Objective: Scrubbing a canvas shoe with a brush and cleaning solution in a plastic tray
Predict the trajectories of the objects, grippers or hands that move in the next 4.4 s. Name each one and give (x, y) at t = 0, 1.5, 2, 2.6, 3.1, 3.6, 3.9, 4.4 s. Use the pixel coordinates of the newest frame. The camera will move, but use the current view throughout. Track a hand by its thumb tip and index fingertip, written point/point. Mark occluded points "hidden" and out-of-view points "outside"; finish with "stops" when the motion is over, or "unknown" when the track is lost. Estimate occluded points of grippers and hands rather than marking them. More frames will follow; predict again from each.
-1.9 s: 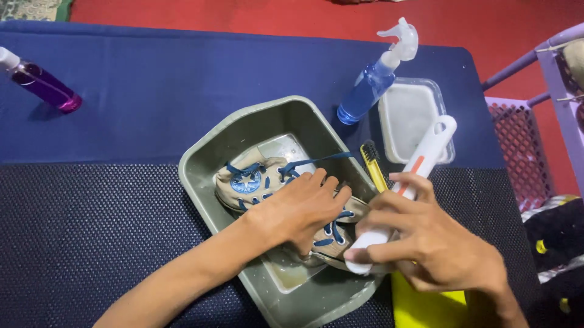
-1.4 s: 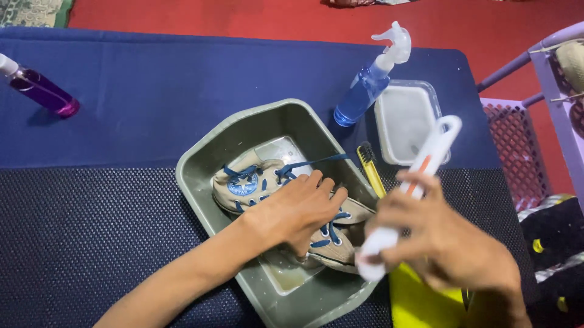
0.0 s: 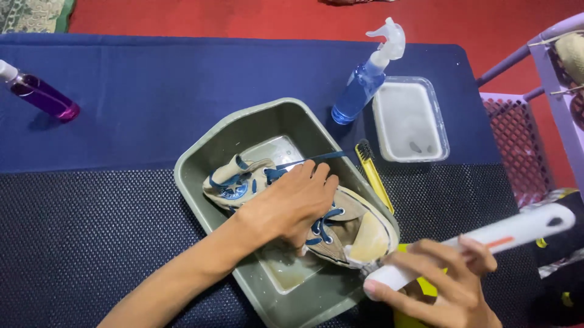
beige canvas sneaker with blue laces: (299, 211) (296, 209) (296, 207) (295, 209) (315, 216) (333, 217) (334, 218) (330, 221)
white scrub brush with orange stripe: (470, 249) (430, 172) (453, 197) (482, 224) (487, 283) (490, 283) (484, 287) (488, 276)
left hand: (296, 257)/(318, 198) (297, 248)/(316, 194) (297, 250)/(316, 194) (300, 252)/(315, 199) (322, 265)/(336, 192) (352, 267)/(351, 200) (355, 271)/(347, 203) (323, 269)/(336, 209)
right hand: (407, 277)/(374, 275) (397, 221)/(354, 211) (409, 233)/(367, 239) (417, 265)/(392, 253) (418, 269)/(416, 280) (410, 286)/(409, 275) (402, 280)/(408, 277) (393, 282)/(399, 277)

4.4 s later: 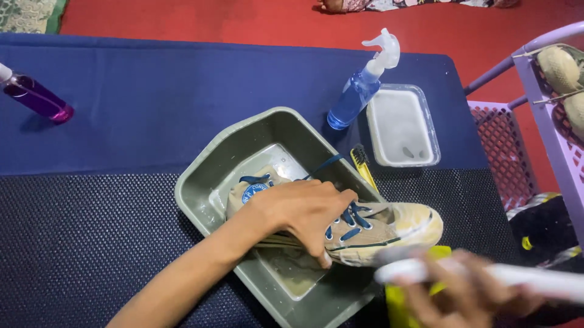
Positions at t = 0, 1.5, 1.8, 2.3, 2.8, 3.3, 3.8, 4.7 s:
white scrub brush with orange stripe: (484, 277) (463, 291) (462, 287) (495, 274) (457, 302) (470, 298) (496, 280) (510, 239)
right hand: (392, 284)/(398, 279) (400, 276)/(373, 273) (399, 267)/(371, 267) (433, 270)/(402, 261) (367, 285)/(361, 288) (378, 293)/(371, 286) (422, 289)/(407, 279) (463, 261)/(434, 260)

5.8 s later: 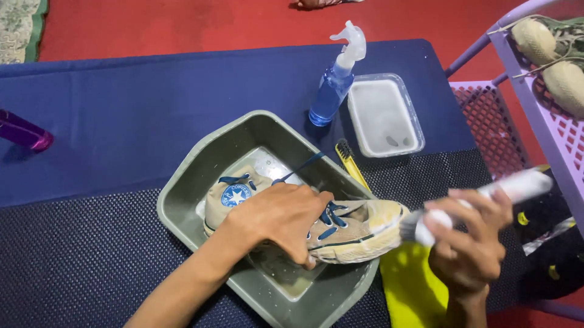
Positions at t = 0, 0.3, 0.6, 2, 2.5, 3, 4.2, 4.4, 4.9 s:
white scrub brush with orange stripe: (482, 204) (483, 195) (461, 187) (471, 237) (445, 263) (421, 268) (430, 283) (471, 260) (471, 260)
left hand: (308, 266)/(317, 209) (306, 267)/(311, 214) (307, 267)/(312, 213) (304, 264)/(307, 219) (305, 267)/(308, 218) (301, 257)/(309, 219) (301, 258)/(304, 221) stops
right hand: (438, 234)/(421, 239) (443, 227)/(429, 236) (436, 223)/(418, 233) (401, 266)/(388, 256) (369, 272)/(347, 262) (336, 265)/(317, 263) (344, 284)/(338, 282) (388, 284)/(390, 267) (405, 276)/(394, 252)

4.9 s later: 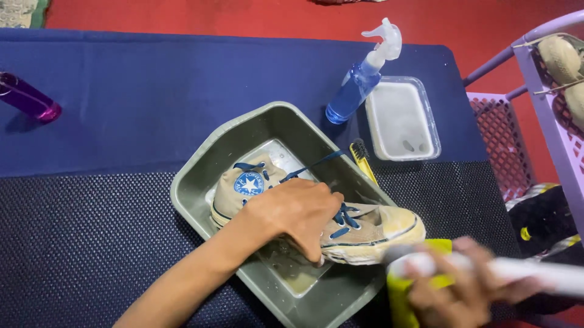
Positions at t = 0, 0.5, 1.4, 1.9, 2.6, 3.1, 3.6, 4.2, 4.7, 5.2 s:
white scrub brush with orange stripe: (493, 272) (470, 260) (488, 260) (495, 246) (486, 279) (465, 234) (446, 224) (485, 234) (480, 222) (469, 209)
right hand: (421, 283)/(411, 258) (383, 274)/(367, 266) (410, 267)/(393, 260) (431, 260)/(427, 275) (410, 259)/(401, 276) (445, 262)/(443, 261) (420, 243)/(433, 235) (436, 252)/(430, 259) (439, 251)/(419, 249) (440, 249)/(422, 243)

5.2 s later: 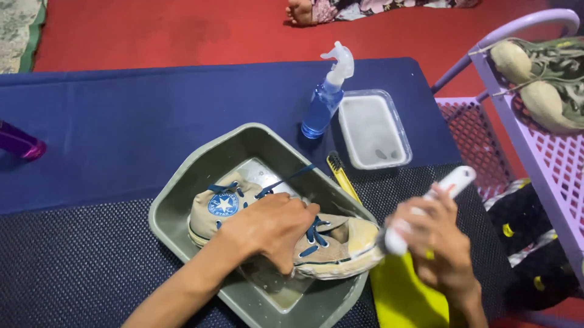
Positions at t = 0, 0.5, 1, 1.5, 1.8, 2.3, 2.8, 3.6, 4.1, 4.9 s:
beige canvas sneaker with blue laces: (284, 232) (285, 232) (283, 231) (284, 228) (282, 229) (287, 226) (294, 219) (313, 226) stops
white scrub brush with orange stripe: (428, 209) (441, 205) (448, 204) (437, 204) (442, 202) (457, 230) (444, 232) (420, 220) (391, 202) (410, 191)
left hand: (286, 267)/(298, 228) (284, 264)/(306, 218) (283, 268)/(303, 216) (288, 274)/(307, 211) (294, 279)/(310, 200) (291, 261)/(302, 210) (300, 216)/(318, 182) (340, 217)/(348, 211) (322, 200)/(324, 197) (328, 208)/(336, 197)
right hand: (406, 249)/(390, 245) (405, 259)/(390, 251) (392, 254)/(371, 248) (379, 252)/(357, 249) (384, 253)/(366, 250) (401, 260)/(382, 260) (404, 263)/(395, 257) (397, 266)/(383, 263) (385, 249)/(361, 246) (416, 227)/(403, 218)

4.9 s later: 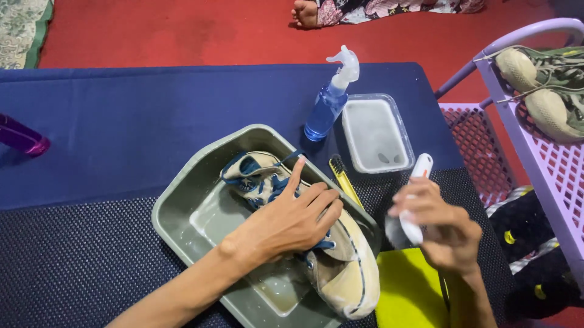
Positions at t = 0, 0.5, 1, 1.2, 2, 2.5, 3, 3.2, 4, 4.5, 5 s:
beige canvas sneaker with blue laces: (310, 228) (321, 235) (321, 236) (321, 234) stops
white scrub brush with orange stripe: (413, 199) (418, 230) (392, 204) (389, 193) (388, 205) (402, 203) (396, 199) (394, 177) (403, 195) (419, 215) (424, 202)
left hand: (330, 213)/(338, 202) (342, 222)/(346, 217) (344, 221)/(347, 215) (342, 221)/(347, 214) (343, 219)/(348, 214) (341, 217)/(347, 212) stops
right hand: (419, 235)/(405, 225) (412, 282)/(387, 275) (400, 252)/(374, 259) (387, 241)/(374, 252) (400, 251)/(376, 266) (398, 257)/(364, 271) (410, 253)/(385, 271) (402, 234)/(390, 241) (407, 259)/(382, 267) (400, 308)/(401, 299) (389, 285)/(375, 286)

